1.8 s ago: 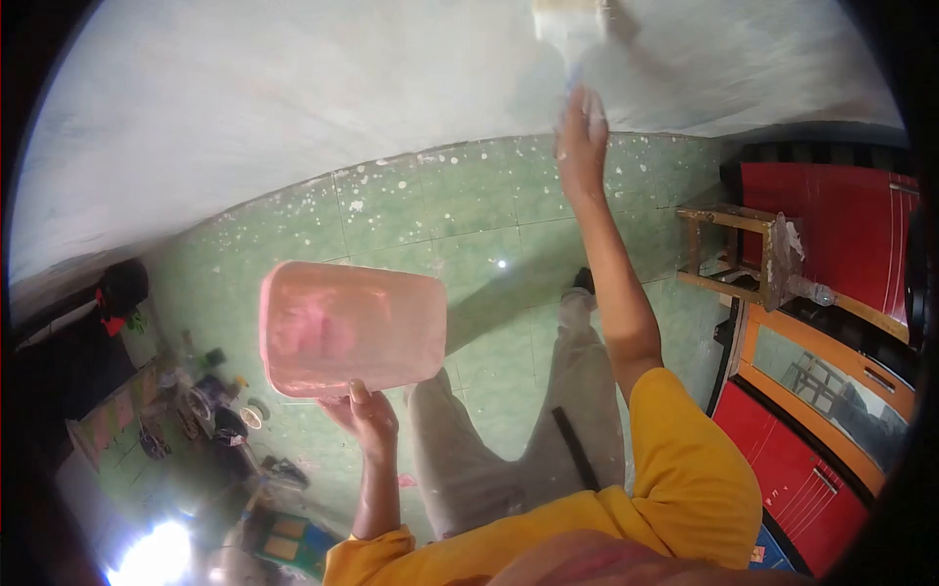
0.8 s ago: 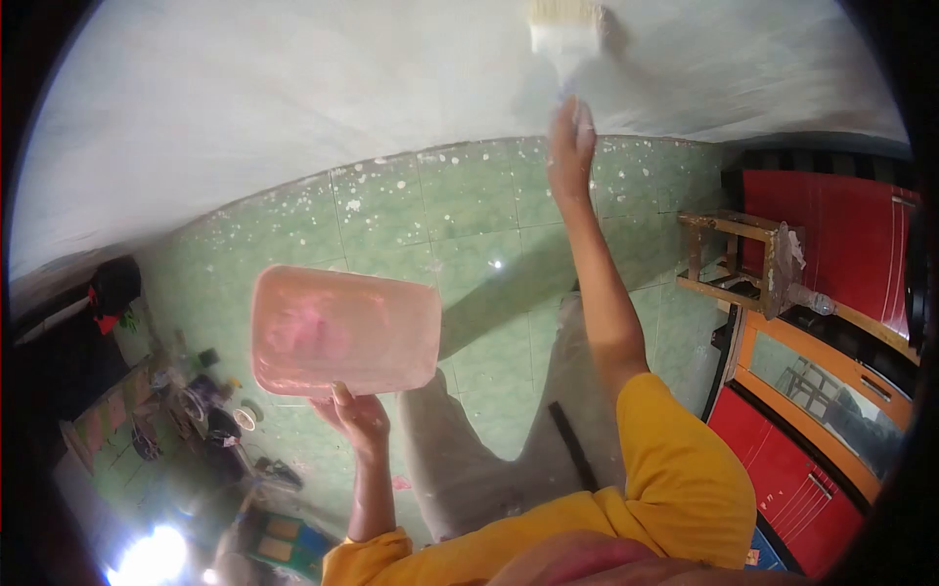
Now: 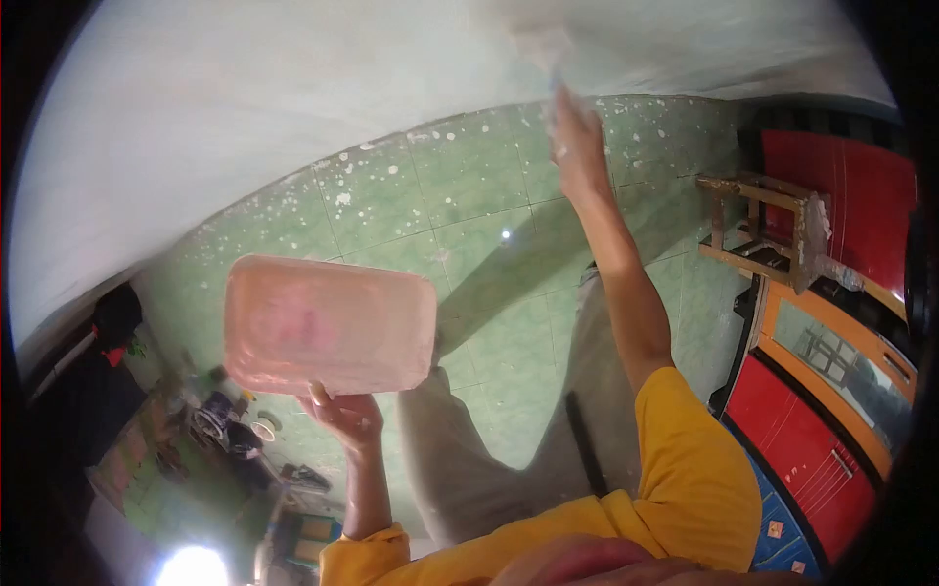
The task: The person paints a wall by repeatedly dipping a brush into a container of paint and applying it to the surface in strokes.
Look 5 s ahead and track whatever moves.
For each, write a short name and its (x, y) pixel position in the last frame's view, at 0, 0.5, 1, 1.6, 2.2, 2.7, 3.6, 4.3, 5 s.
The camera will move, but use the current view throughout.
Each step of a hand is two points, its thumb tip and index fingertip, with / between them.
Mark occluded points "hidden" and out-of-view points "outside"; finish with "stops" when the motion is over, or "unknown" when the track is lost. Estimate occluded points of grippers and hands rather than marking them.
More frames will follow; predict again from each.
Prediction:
pink plastic container: (329, 325) (314, 349) (245, 479) (237, 503) hidden hidden hidden hidden hidden
paintbrush with blue handle: (550, 63) (523, 88) outside (557, 66) hidden hidden (540, 84) hidden hidden
left hand: (353, 386)/(306, 376) (337, 397)/(298, 410) (244, 549)/(208, 482) (259, 559)/(211, 527) unknown
right hand: (564, 86)/(551, 112) (523, 113)/(517, 132) outside/(734, 61) (562, 84)/(552, 115) unknown

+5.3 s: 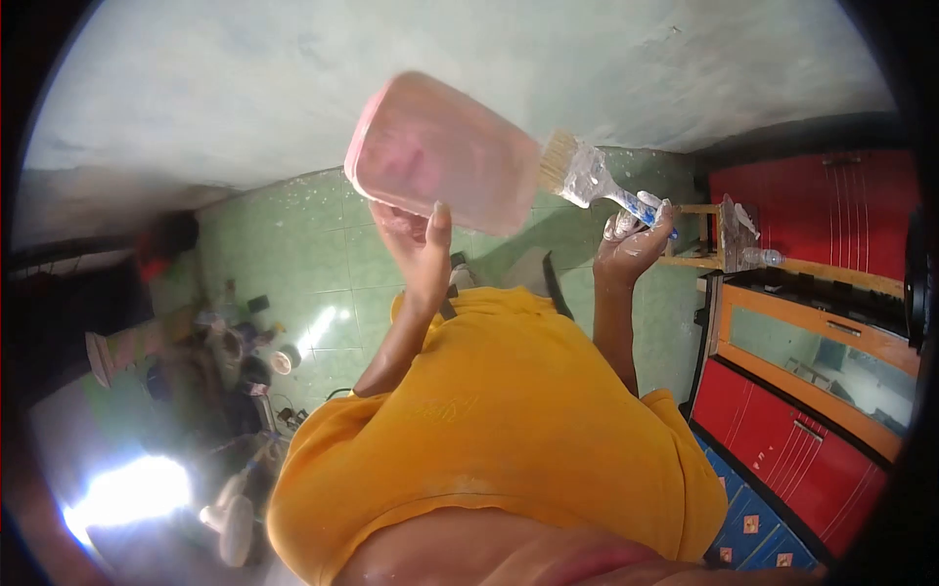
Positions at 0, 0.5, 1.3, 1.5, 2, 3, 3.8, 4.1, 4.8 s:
pink plastic container: (443, 154) (447, 164) (408, 214) (416, 220) (425, 208) (431, 198) (442, 202) (426, 196) (430, 199)
paintbrush with blue handle: (605, 183) (548, 135) (521, 103) (515, 130) (545, 69) (542, 85) (521, 123) (551, 65) (543, 121)
left hand: (444, 206)/(389, 168) (448, 183)/(410, 179) (403, 233)/(385, 221) (414, 238)/(396, 227) (422, 227)/(401, 215) (429, 209)/(405, 205) (441, 230)/(436, 213) (416, 225)/(398, 204) (419, 218)/(405, 209)
right hand: (670, 206)/(644, 200) (550, 148)/(546, 152) (518, 116)/(516, 116) (514, 138)/(510, 144) (548, 87)/(540, 90) (544, 102)/(536, 111) (521, 126)/(517, 135) (554, 80)/(548, 92) (544, 127)/(540, 139)

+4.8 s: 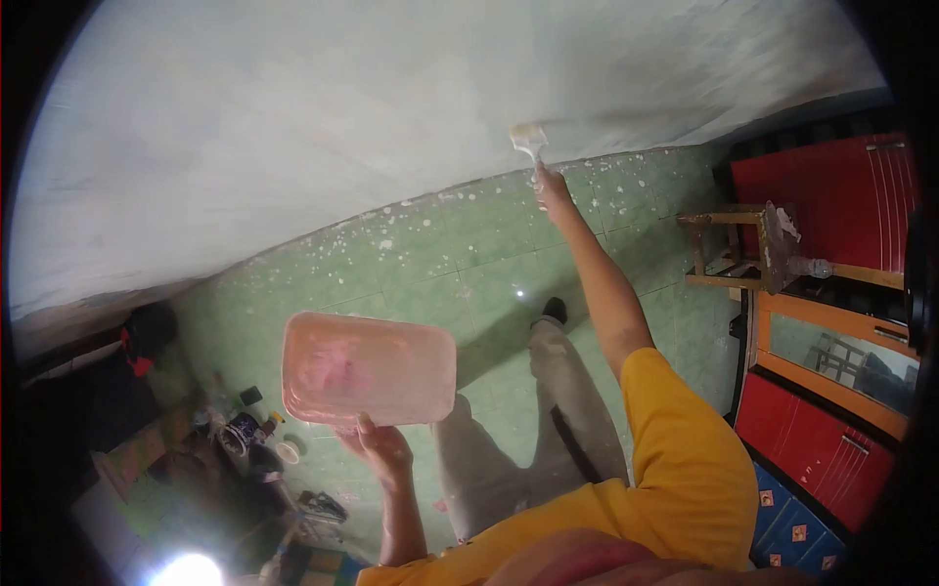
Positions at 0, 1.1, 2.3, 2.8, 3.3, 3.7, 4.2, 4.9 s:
pink plastic container: (368, 369) (249, 515) hidden hidden outside (317, 472) (310, 391) (338, 377)
paintbrush with blue handle: (534, 152) (531, 95) hidden outside (735, 455) (551, 253) (443, 101) (460, 145)
left hand: (354, 419)/(335, 389) outside/(218, 505) unknown
right hand: (537, 162)/(534, 182) (535, 109)/(532, 138) unknown

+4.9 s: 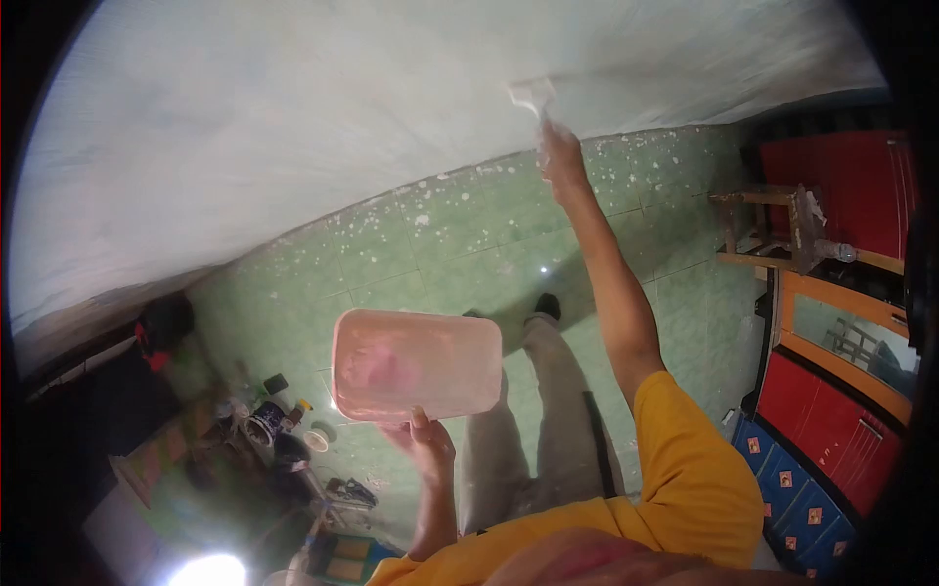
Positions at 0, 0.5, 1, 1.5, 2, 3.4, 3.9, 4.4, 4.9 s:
pink plastic container: (417, 365) (398, 379) (385, 393) (378, 404) (381, 404) hidden hidden hidden hidden
paintbrush with blue handle: (538, 110) (521, 114) (520, 38) (503, 142) (517, 28) hidden hidden (859, 454) (826, 429)
left hand: (417, 412)/(387, 393) (397, 426)/(360, 398) (383, 441)/(346, 404) (378, 447)/(345, 415) (381, 453)/(345, 414) unknown
right hand: (548, 121)/(535, 135) (523, 137)/(515, 147) (532, 84)/(515, 109) (503, 151)/(496, 165) (527, 74)/(505, 98) unknown

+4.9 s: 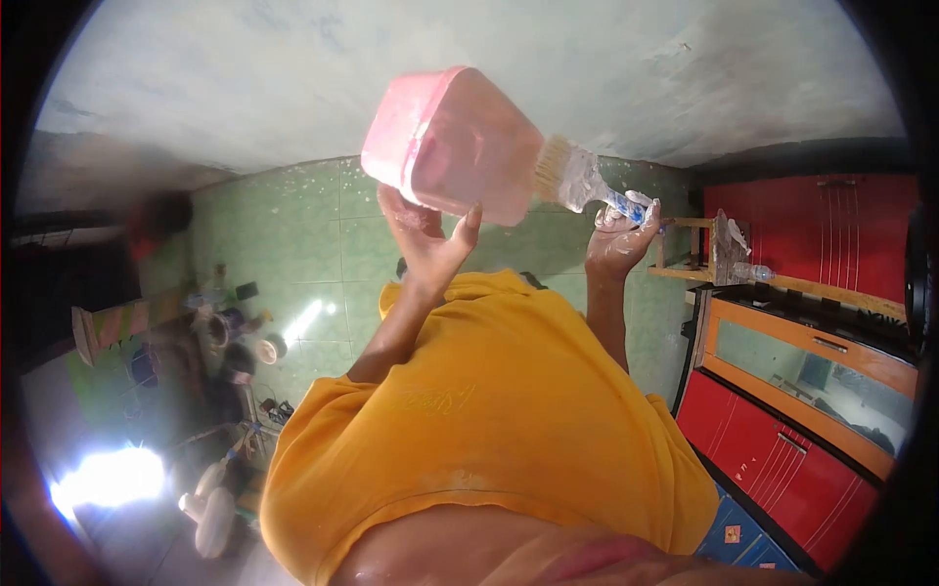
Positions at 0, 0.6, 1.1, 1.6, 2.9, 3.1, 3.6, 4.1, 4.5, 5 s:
pink plastic container: (453, 145) (381, 171) (412, 194) (408, 201) (421, 195) (418, 190) (405, 201) (407, 189) (403, 196) (430, 187)
paintbrush with blue handle: (596, 186) (491, 152) (505, 111) (502, 139) (511, 133) (520, 105) (498, 130) (512, 86) (518, 112) (523, 108)
left hand: (477, 210)/(403, 165) (389, 191)/(353, 178) (417, 205)/(387, 201) (411, 213)/(386, 204) (423, 205)/(402, 197) (418, 202)/(395, 193) (406, 213)/(381, 206) (408, 203)/(380, 196) (405, 211)/(377, 203) (433, 195)/(407, 196)
right hand: (661, 207)/(639, 197) (498, 168)/(494, 170) (508, 117)/(502, 122) (503, 149)/(501, 154) (513, 135)/(506, 142) (521, 116)/(514, 123) (498, 139)/(493, 146) (517, 98)/(508, 106) (518, 122)/(513, 130) (526, 112)/(520, 122)

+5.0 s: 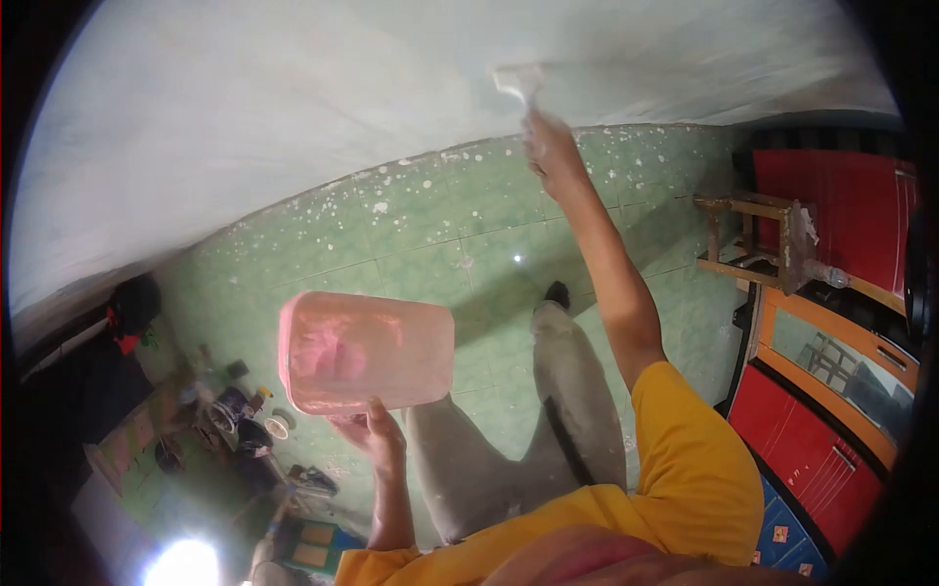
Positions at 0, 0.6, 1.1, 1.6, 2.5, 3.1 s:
pink plastic container: (365, 353) (364, 296) (356, 311) hidden hidden (875, 449)
paintbrush with blue handle: (527, 95) (513, 122) (514, 121) hidden hidden (871, 432)
left hand: (370, 401)/(332, 370) (366, 331)/(334, 313) (352, 349)/(317, 324) unknown
right hand: (535, 105)/(525, 126) (511, 136)/(503, 147) (516, 128)/(512, 146) unknown

